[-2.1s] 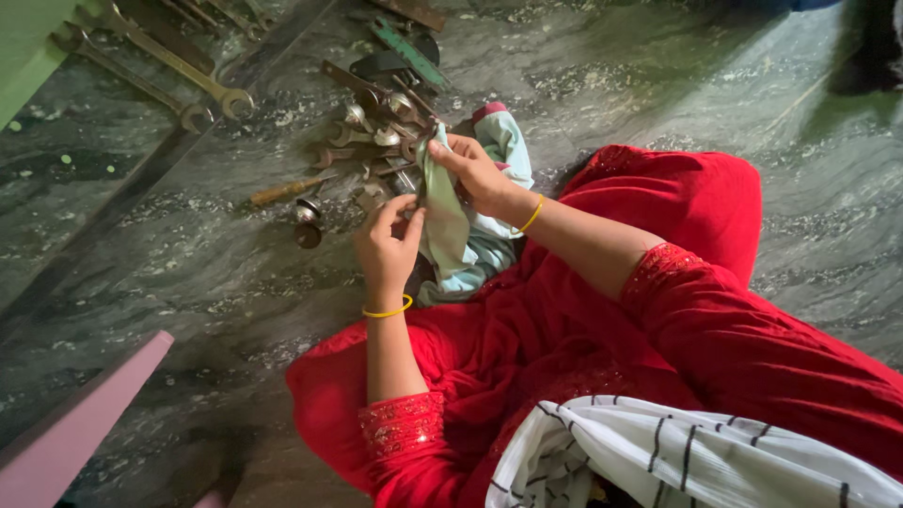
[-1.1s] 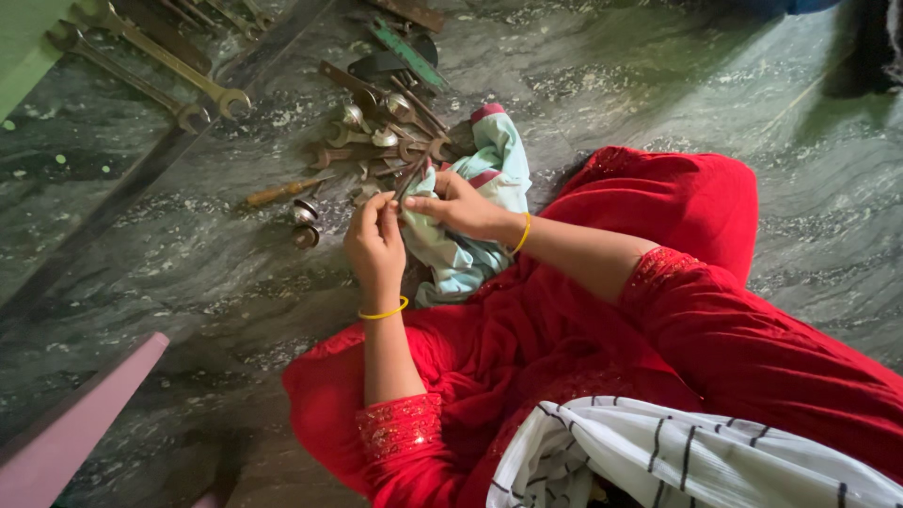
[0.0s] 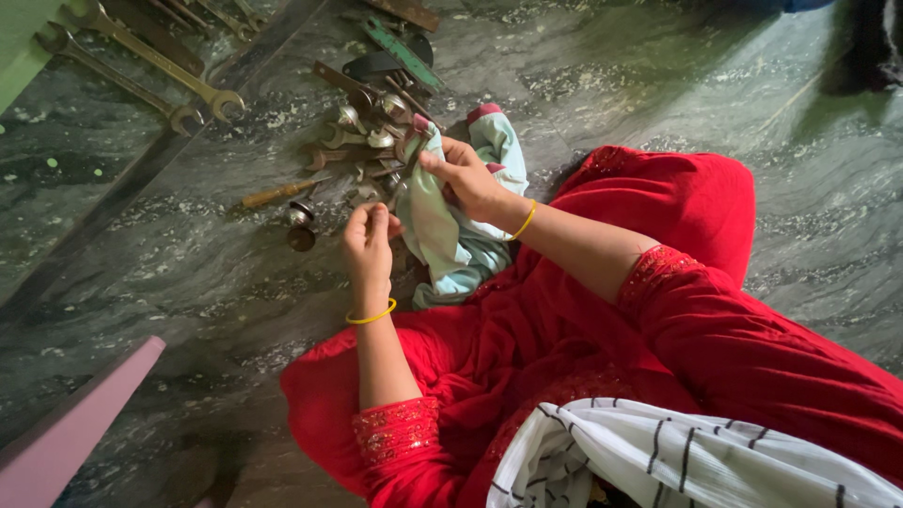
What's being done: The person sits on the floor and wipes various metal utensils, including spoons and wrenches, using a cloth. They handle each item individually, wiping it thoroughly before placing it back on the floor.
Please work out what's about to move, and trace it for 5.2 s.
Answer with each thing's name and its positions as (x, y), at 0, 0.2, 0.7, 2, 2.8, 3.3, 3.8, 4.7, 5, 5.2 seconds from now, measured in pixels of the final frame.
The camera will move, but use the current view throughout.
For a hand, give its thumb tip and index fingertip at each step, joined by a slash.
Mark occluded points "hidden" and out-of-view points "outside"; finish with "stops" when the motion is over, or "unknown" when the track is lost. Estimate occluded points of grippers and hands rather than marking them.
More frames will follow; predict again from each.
small slender metal wrench: (405, 172) (407, 176) (401, 182) (408, 172) (413, 171) (415, 170) (415, 171) (399, 196) (400, 190) (387, 195)
left hand: (381, 207)/(390, 210) (389, 210)/(401, 218) (392, 207)/(392, 211) (407, 206)/(403, 217) (415, 207)/(413, 215) (417, 206)/(410, 216) (421, 208)/(414, 217) (378, 200)/(375, 197) (385, 202)/(382, 217) (363, 204)/(369, 231)
right hand: (423, 155)/(414, 158) (429, 146)/(418, 147) (424, 151)/(410, 156) (416, 172)/(400, 169) (435, 141)/(423, 145) (421, 174)/(410, 176) (419, 182)/(409, 185) (426, 181)/(417, 190) (425, 164)/(422, 177) (439, 142)/(431, 156)

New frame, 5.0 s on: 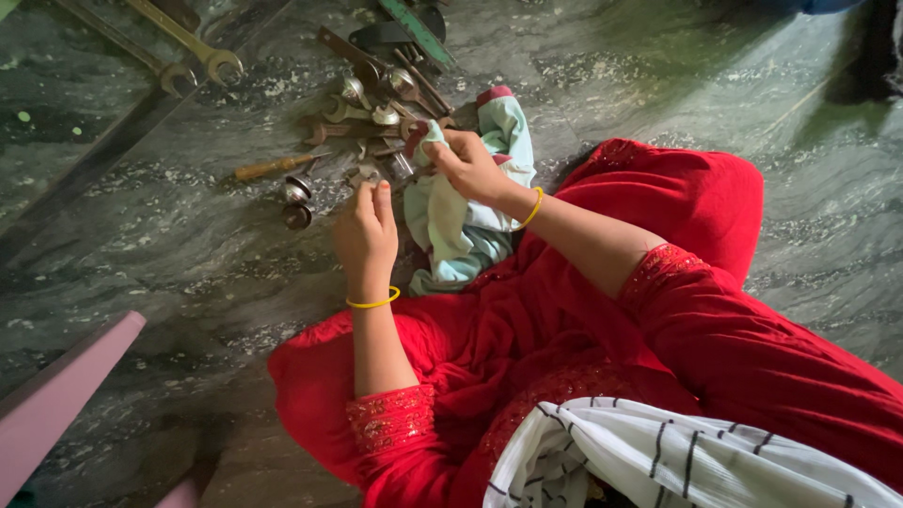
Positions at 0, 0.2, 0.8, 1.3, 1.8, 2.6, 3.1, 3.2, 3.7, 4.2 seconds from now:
small slender metal wrench: (399, 171) (386, 175) (404, 175) (406, 181) (394, 168) (396, 174) (396, 190) (397, 192) (399, 180) (395, 178)
left hand: (384, 183)/(380, 198) (360, 184)/(365, 212) (388, 187)/(381, 185) (386, 189)/(387, 208) (369, 189)/(356, 173) (377, 192)/(362, 180) (359, 192)/(364, 207) (362, 193)/(375, 222) (367, 192)/(366, 195) (368, 189)/(366, 183)
right hand: (426, 145)/(422, 159) (442, 123)/(433, 137) (428, 134)/(429, 157) (443, 125)/(434, 147) (440, 127)/(416, 154) (431, 134)/(411, 160) (424, 148)/(417, 172) (421, 145)/(427, 173) (427, 135)/(413, 160) (430, 135)/(411, 165)

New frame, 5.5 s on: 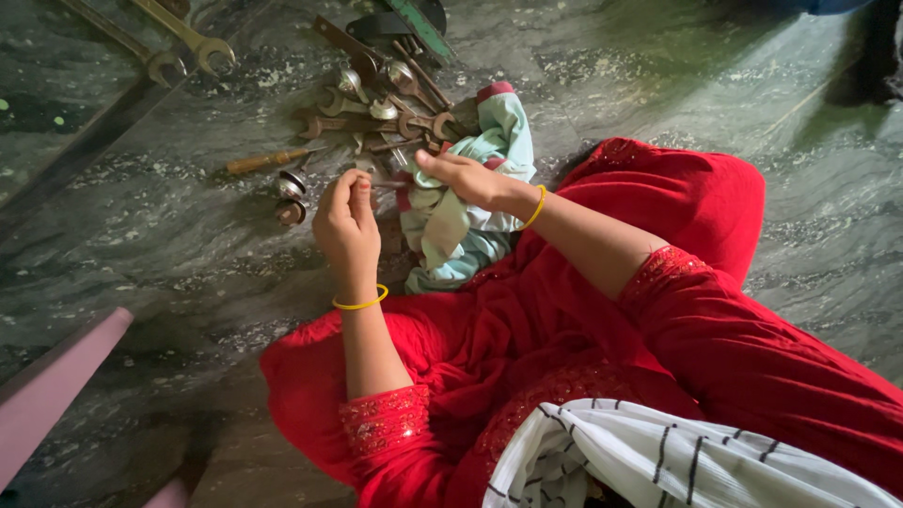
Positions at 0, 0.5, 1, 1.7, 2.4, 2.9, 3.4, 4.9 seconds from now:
light green cloth with pink trim: (460, 212) (460, 216) (459, 221) (458, 223) (459, 221) (457, 221) (457, 222) (471, 229)
left hand: (362, 176)/(362, 176) (356, 180)/(363, 171) (346, 177)/(340, 178) (372, 177)/(364, 202) (370, 178)/(365, 192) (387, 181)/(382, 186) (383, 177)/(375, 196) (399, 185)/(391, 201)
right hand: (427, 155)/(421, 174) (414, 186)/(409, 202) (404, 191)/(425, 205) (407, 203)/(406, 218) (403, 190)/(411, 213) (407, 183)/(396, 200) (403, 194)/(408, 206) (411, 207)/(422, 199)

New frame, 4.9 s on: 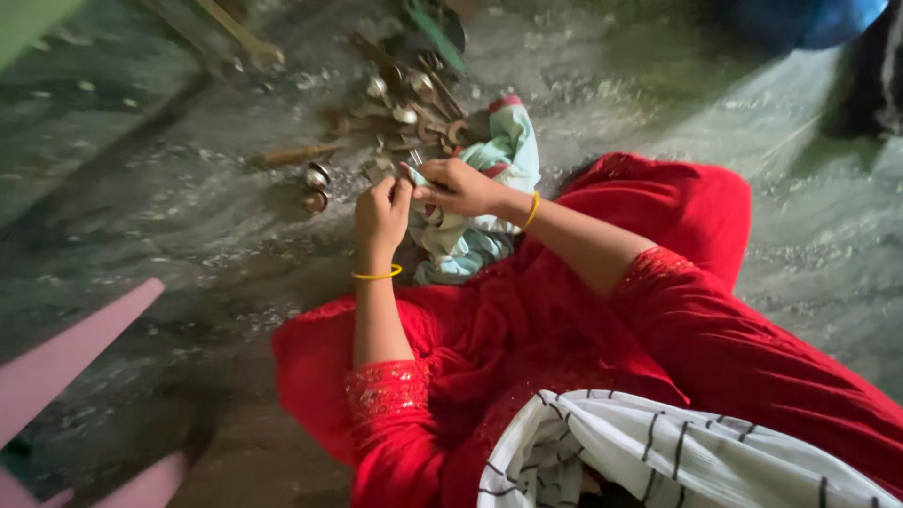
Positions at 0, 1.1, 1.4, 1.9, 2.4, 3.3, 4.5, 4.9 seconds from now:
light green cloth with pink trim: (471, 220) (464, 171) (443, 164) (455, 158) (466, 162) (467, 158) (457, 157) (450, 141)
small slender metal wrench: hidden hidden hidden (358, 185) (332, 99) hidden hidden hidden
small square metal plate: (378, 169) (378, 169) (378, 169) (378, 169) (378, 169) (378, 169) (340, 147) (329, 214)
left hand: (407, 180)/(400, 195) (414, 215)/(408, 206) (418, 227)/(419, 209) (363, 203)/(360, 194) (360, 125)/(343, 106) (299, 100)/(288, 87) (339, 157)/(336, 132) (322, 200)/(324, 176)
right hand: (417, 197)/(428, 193) (426, 197)/(416, 177) (418, 163)/(404, 167) (427, 161)/(420, 161) (432, 171)/(424, 175) (422, 168)/(415, 173) (393, 217)/(404, 198) (424, 198)/(427, 179)

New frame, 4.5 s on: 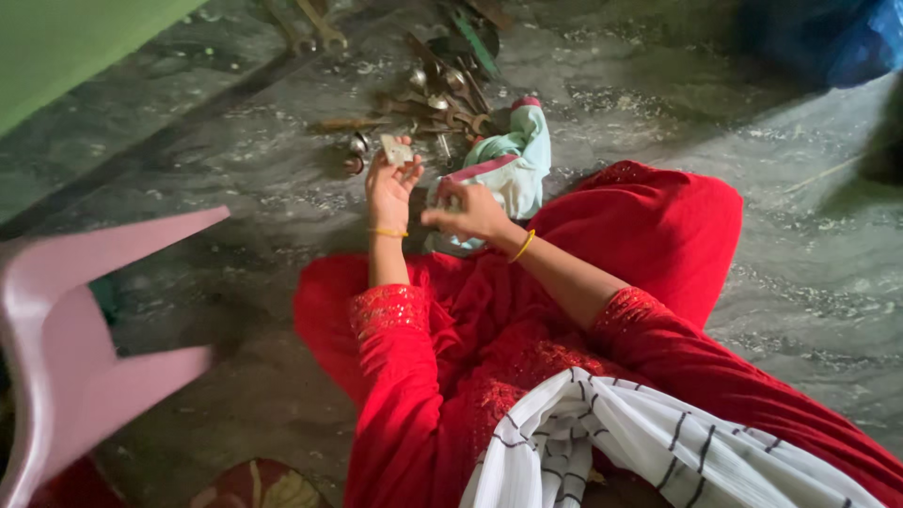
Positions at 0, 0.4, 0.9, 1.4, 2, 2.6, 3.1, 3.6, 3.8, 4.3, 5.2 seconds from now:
light green cloth with pink trim: (497, 176) (492, 161) (494, 184) (498, 161) stops
small square metal plate: (397, 150) (376, 189) (409, 195) (433, 187) (433, 188) (434, 178) (436, 182) (434, 178) (431, 183) (435, 184) (425, 179)
left hand: (394, 161)/(396, 141) (372, 195)/(379, 176) (428, 203)/(419, 186) (439, 195)/(435, 191) (437, 197)/(434, 193) (435, 195)/(433, 182) (438, 195)/(434, 178) (440, 192)/(437, 179) (440, 192)/(431, 187) (439, 190)/(436, 182) (424, 184)/(430, 183)
right hand: (431, 220)/(444, 206) (461, 207)/(466, 190) (546, 163)/(541, 150) (461, 217)/(438, 182) (462, 222)/(441, 184) (463, 223)/(432, 191) (462, 217)/(441, 185) (467, 215)/(449, 177) (463, 224)/(443, 188) (469, 208)/(450, 174) (467, 220)/(445, 184)

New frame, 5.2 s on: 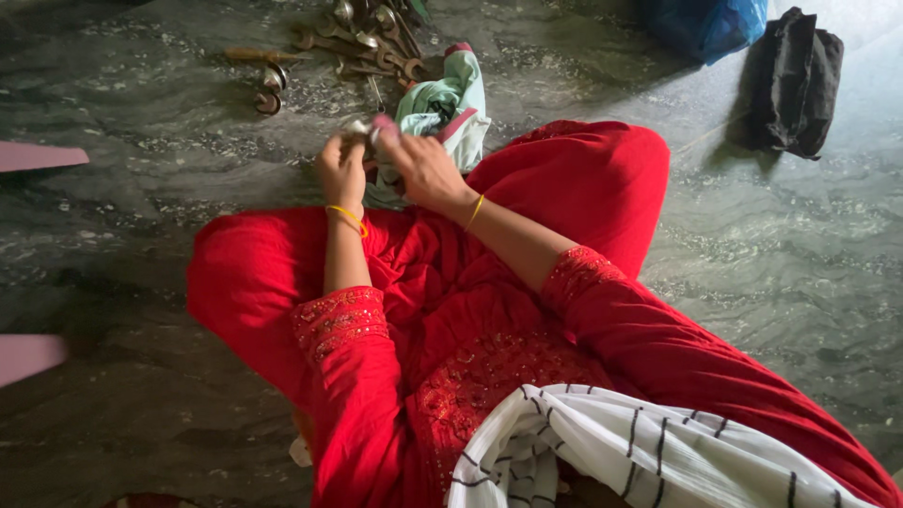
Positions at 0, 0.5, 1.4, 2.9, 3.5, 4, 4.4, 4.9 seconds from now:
small square metal plate: (358, 131) (368, 127) (368, 132) (353, 147) (369, 127) (368, 132) (371, 135) (371, 157)
left hand: (359, 135)/(365, 135) (365, 134)/(377, 137) (363, 139)/(363, 113) (382, 141)/(379, 156) (358, 135)/(374, 154) (368, 138)/(380, 164) (370, 138)/(380, 165) (365, 136)/(362, 138)
right hand: (407, 176)/(386, 132) (403, 171)/(389, 126) (403, 175)/(382, 140) (417, 162)/(396, 120) (417, 160)/(399, 122) (408, 169)/(395, 125) (417, 163)/(396, 124) (403, 185)/(378, 157)

